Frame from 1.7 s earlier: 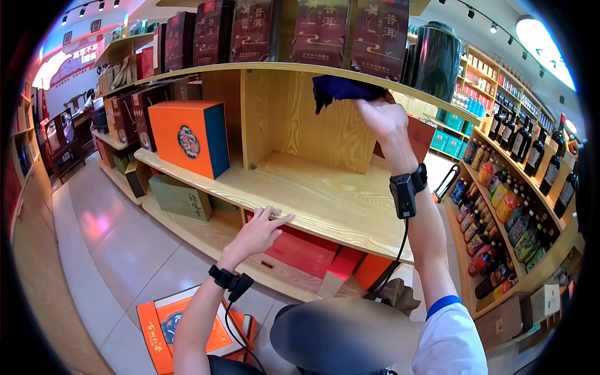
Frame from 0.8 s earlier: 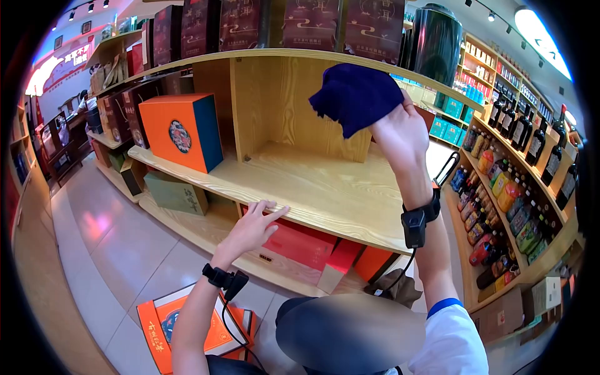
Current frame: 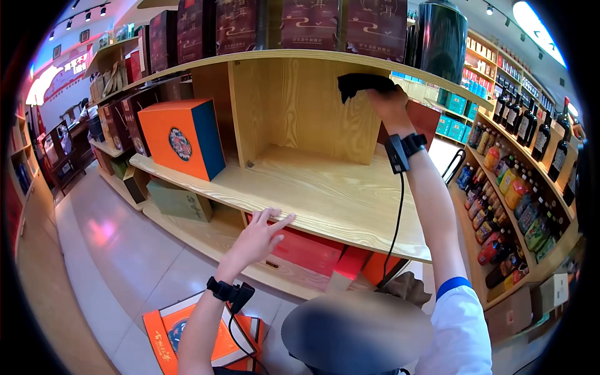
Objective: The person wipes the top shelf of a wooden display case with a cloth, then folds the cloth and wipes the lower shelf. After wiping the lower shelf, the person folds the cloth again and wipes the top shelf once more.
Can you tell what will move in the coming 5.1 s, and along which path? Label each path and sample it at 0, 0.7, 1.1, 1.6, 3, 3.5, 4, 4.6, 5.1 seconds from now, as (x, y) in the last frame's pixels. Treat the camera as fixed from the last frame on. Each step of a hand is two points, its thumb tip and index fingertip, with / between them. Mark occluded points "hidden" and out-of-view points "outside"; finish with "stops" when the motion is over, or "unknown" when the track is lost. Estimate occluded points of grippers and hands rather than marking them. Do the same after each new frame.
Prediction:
dark purple cloth: (364, 84) (359, 73) (363, 74) (369, 75) (378, 80) (381, 84) (394, 90) (416, 106) (425, 127)
right hand: (371, 76)/(374, 70) (362, 67)/(368, 57) (364, 68)/(373, 57) (391, 57)/(382, 50) (416, 73)/(402, 57) (417, 71)/(400, 65) (430, 86)/(419, 63) (463, 102)/(452, 85) (464, 123)/(452, 104)

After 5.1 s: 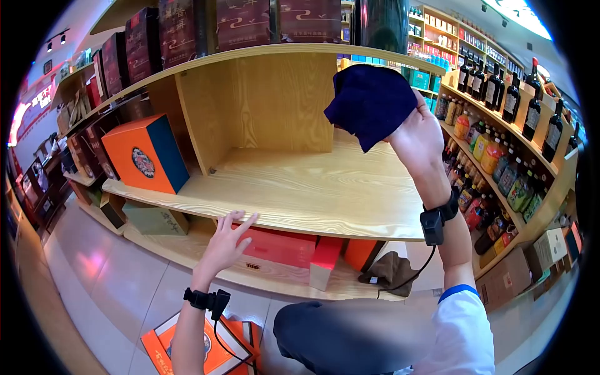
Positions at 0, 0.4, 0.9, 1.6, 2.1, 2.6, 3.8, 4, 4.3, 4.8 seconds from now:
dark purple cloth: (370, 103) (355, 83) (342, 67) (336, 65) (337, 65) (337, 65) (344, 68) (346, 69) (350, 70) (361, 76)
left hand: (249, 239)/(256, 213) (261, 238)/(260, 209) (305, 242)/(310, 211) (307, 240)/(309, 212) (304, 244)/(309, 212) stops
right hand: (414, 91)/(395, 74) (387, 74)/(367, 59) (350, 53)/(342, 47) (337, 49)/(340, 41) (334, 50)/(343, 41) (336, 57)/(346, 43) (384, 59)/(367, 37) (388, 60)/(368, 40) (390, 59)/(374, 39) (407, 65)/(388, 40)

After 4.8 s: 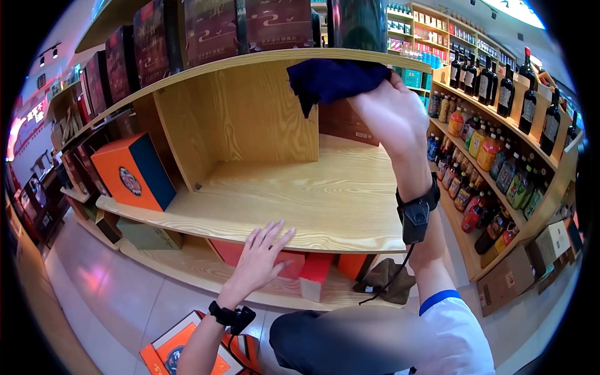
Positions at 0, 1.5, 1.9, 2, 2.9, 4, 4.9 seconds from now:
dark purple cloth: (334, 81) (326, 219) (322, 219) (324, 219) (326, 242) (509, 198) (394, 91)
right hand: (385, 64)/(361, 38) (346, 200)/(322, 195) (341, 202)/(320, 198) (343, 201)/(322, 198) (352, 211)/(324, 219) (518, 187)/(502, 188) (402, 90)/(382, 90)

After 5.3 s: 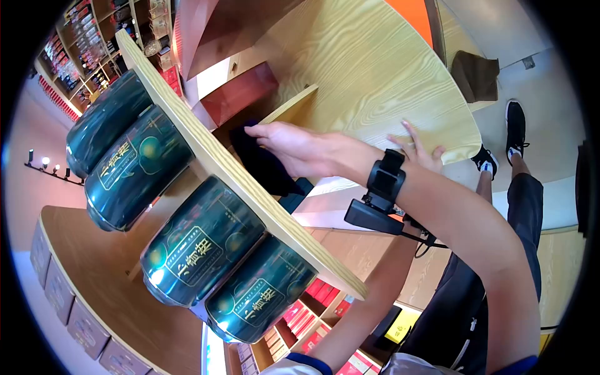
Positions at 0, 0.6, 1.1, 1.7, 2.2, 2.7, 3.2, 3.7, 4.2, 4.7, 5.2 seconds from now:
dark purple cloth: (264, 164) hidden hidden (246, 155) (252, 158) (264, 164) (296, 164) hidden hidden hidden (282, 194)
left hand: (439, 149)/(399, 126) (442, 145)/(400, 122) (437, 145)/(402, 119) (440, 144)/(403, 121) (445, 143)/(406, 123) (436, 162)/(418, 143) (435, 155)/(401, 127) (437, 142)/(398, 121) (441, 142)/(404, 119) (438, 149)/(405, 120) (454, 167)/(436, 142)
right hand: (243, 129)/(244, 147) (216, 145)/(206, 168) (214, 135)/(203, 159) (219, 119)/(212, 144) (228, 112)/(208, 140) (265, 105)/(225, 135) (292, 114)/(271, 137) (239, 151)/(224, 173) (236, 148)/(221, 177) (260, 134)/(231, 167) (259, 149)/(229, 178)

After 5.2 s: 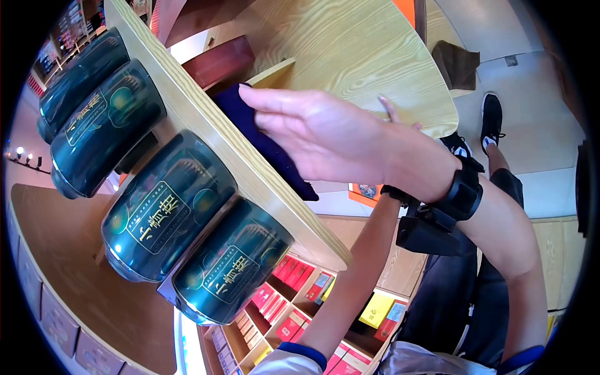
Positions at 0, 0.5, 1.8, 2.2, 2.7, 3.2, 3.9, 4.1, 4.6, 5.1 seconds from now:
dark purple cloth: (262, 141) (287, 144) (277, 168) (250, 166) (261, 166) (282, 178) (312, 188) (330, 193) (368, 235) (382, 217)
left hand: (432, 142)/(414, 118) (435, 129)/(402, 102) (420, 124)/(379, 94) (419, 126)/(383, 95) (420, 136)/(385, 104) (419, 124)/(382, 94) (418, 124)/(380, 93) (419, 125)/(381, 94) (418, 125)/(381, 98) (414, 136)/(382, 115)
right hand: (244, 83)/(204, 127) (276, 81)/(228, 129) (260, 123)/(268, 143) (236, 121)/(214, 155) (242, 123)/(223, 171) (262, 141)/(244, 193) (304, 149)/(261, 189) (324, 157)/(279, 186) (429, 215)/(354, 215) (444, 169)/(379, 181)

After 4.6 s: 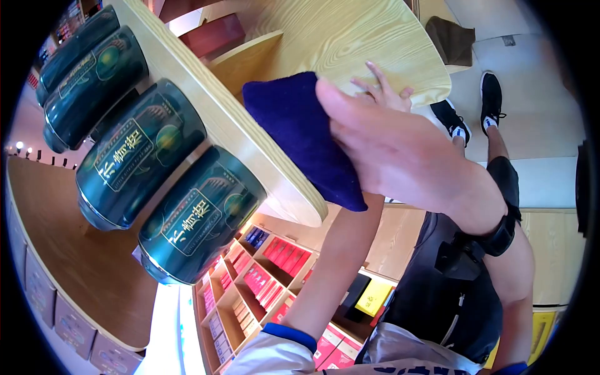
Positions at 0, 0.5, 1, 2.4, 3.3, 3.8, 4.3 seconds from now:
dark purple cloth: (305, 136) (348, 152) (293, 120) (311, 79) (263, 92) (291, 123) (331, 106)
left hand: (407, 91)/(367, 63) (403, 102)/(369, 80) (403, 107)/(374, 86) (384, 178)/(378, 168) (382, 188)/(377, 177) stops
right hand: (368, 82)/(299, 129) (413, 85)/(337, 104) (309, 105)/(274, 129) (313, 82)/(284, 60) (287, 99)/(276, 80) (301, 138)/(301, 118) (344, 124)/(324, 100)

